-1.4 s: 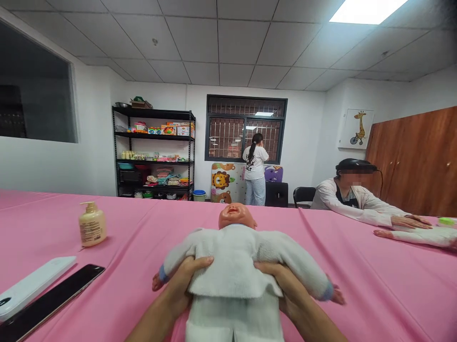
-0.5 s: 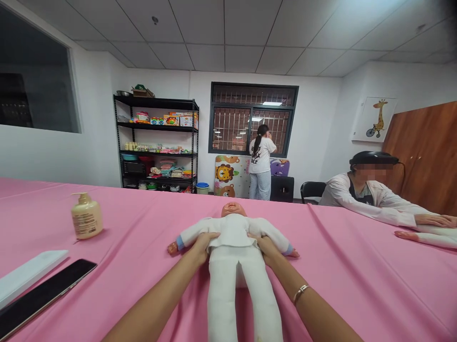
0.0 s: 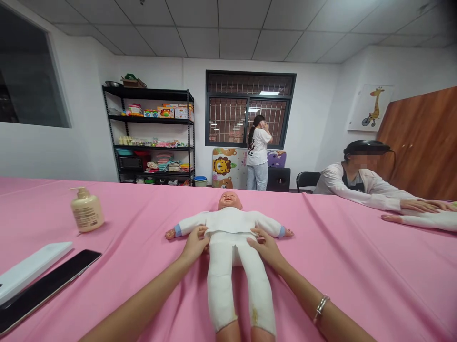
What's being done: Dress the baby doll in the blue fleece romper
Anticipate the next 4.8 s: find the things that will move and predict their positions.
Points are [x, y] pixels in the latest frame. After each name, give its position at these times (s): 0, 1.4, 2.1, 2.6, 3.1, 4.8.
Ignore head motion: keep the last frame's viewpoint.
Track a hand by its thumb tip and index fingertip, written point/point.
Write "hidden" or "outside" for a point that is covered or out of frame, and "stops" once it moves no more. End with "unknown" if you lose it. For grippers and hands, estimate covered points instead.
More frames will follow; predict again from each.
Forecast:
baby doll: [231, 233] [231, 218] stops
blue fleece romper: hidden hidden hidden outside [234, 290] [234, 273]

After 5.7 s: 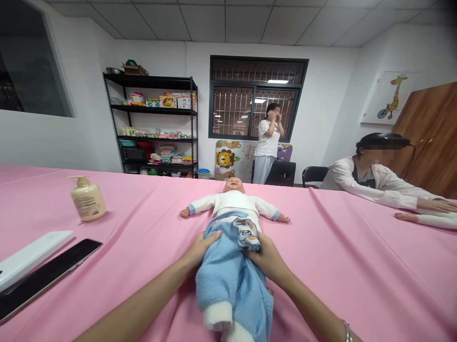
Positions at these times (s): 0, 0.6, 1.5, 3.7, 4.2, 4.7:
blue fleece romper: [232, 271] [227, 271] [229, 264] [247, 277] [257, 283] [256, 291]
left hand: [222, 231]/[227, 231] [219, 230]/[222, 232] [207, 219]/[205, 218] [231, 265]/[237, 259] [246, 295]/[257, 293] [242, 279]/[255, 281]
right hand: [244, 249]/[239, 236] [240, 260]/[233, 245] [247, 232]/[247, 232] [275, 217]/[258, 221] unknown

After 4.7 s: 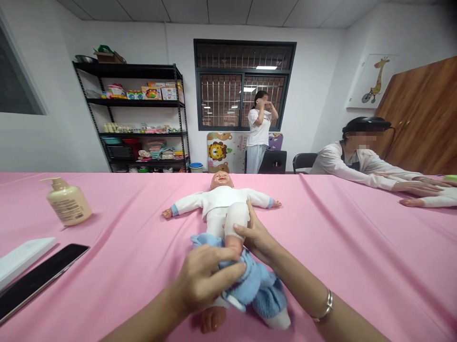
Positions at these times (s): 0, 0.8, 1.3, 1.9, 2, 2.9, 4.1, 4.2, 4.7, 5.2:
baby doll: [228, 207] [228, 211] [228, 211] [228, 211] [228, 211] [228, 211] [229, 212] [233, 217] [235, 232] [235, 235]
blue fleece romper: [248, 278] [235, 252] [237, 249] [234, 257] [235, 256] [231, 251] [234, 244] [237, 248] [241, 259] [240, 261]
left hand: [234, 269]/[246, 269] [237, 229]/[234, 217] [229, 229]/[239, 216] [226, 226]/[234, 229] [226, 227]/[231, 232] [208, 220]/[213, 213] [209, 216]/[214, 212] [211, 222]/[214, 215] [208, 225]/[211, 222] [217, 218]/[221, 215]
right hand: [234, 226]/[246, 200] [245, 221]/[243, 220] [247, 216]/[244, 214] [246, 223]/[243, 224] [245, 224]/[243, 226] [247, 219]/[247, 208] [255, 212]/[245, 215] [255, 212]/[243, 215] [260, 211]/[260, 213] [250, 214]/[251, 219]

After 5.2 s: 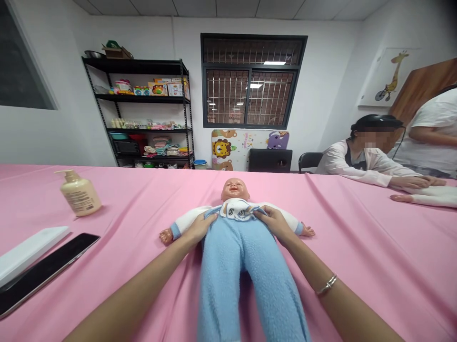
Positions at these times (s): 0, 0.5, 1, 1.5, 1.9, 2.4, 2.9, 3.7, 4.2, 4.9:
left hand: [221, 214]/[225, 211] [203, 237]/[214, 233] [211, 233]/[220, 220] [207, 230]/[215, 217] [199, 211]/[198, 200] [204, 202]/[206, 202] [211, 210]/[215, 209] [207, 208]/[208, 201] [200, 210]/[204, 206] [206, 206]/[202, 215]
right hand: [254, 211]/[254, 216] [267, 232]/[260, 233] [263, 218]/[257, 214] [260, 213]/[254, 212] [266, 201]/[266, 200] [228, 195]/[228, 187] [230, 215]/[229, 219] [217, 200]/[221, 199] [234, 220]/[229, 224] [220, 209]/[231, 208]

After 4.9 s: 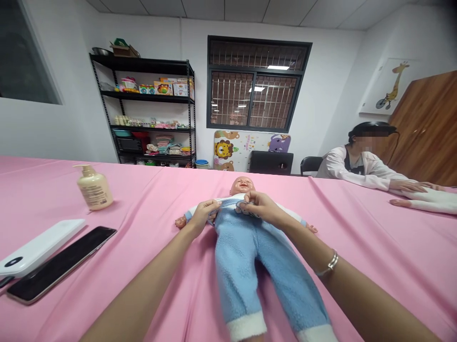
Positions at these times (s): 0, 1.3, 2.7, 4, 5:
baby doll: [247, 227] hidden [244, 221] [257, 220] [256, 220]
left hand: [221, 203]/[217, 211] [232, 220]/[228, 202] [186, 200]/[176, 197] [246, 206]/[255, 205] [274, 213]/[285, 200]

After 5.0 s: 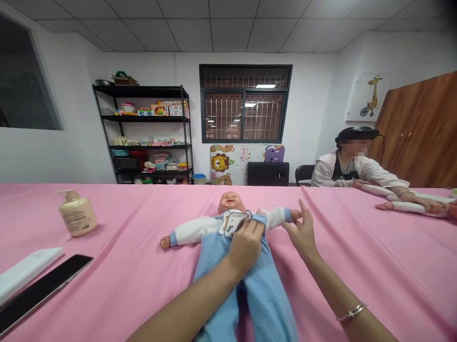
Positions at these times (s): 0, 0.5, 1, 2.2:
baby doll: [232, 242] [229, 243] [231, 243] [224, 239]
left hand: [257, 231]/[266, 217] [257, 227]/[261, 211] [260, 232]/[266, 215] [271, 252]/[275, 236]

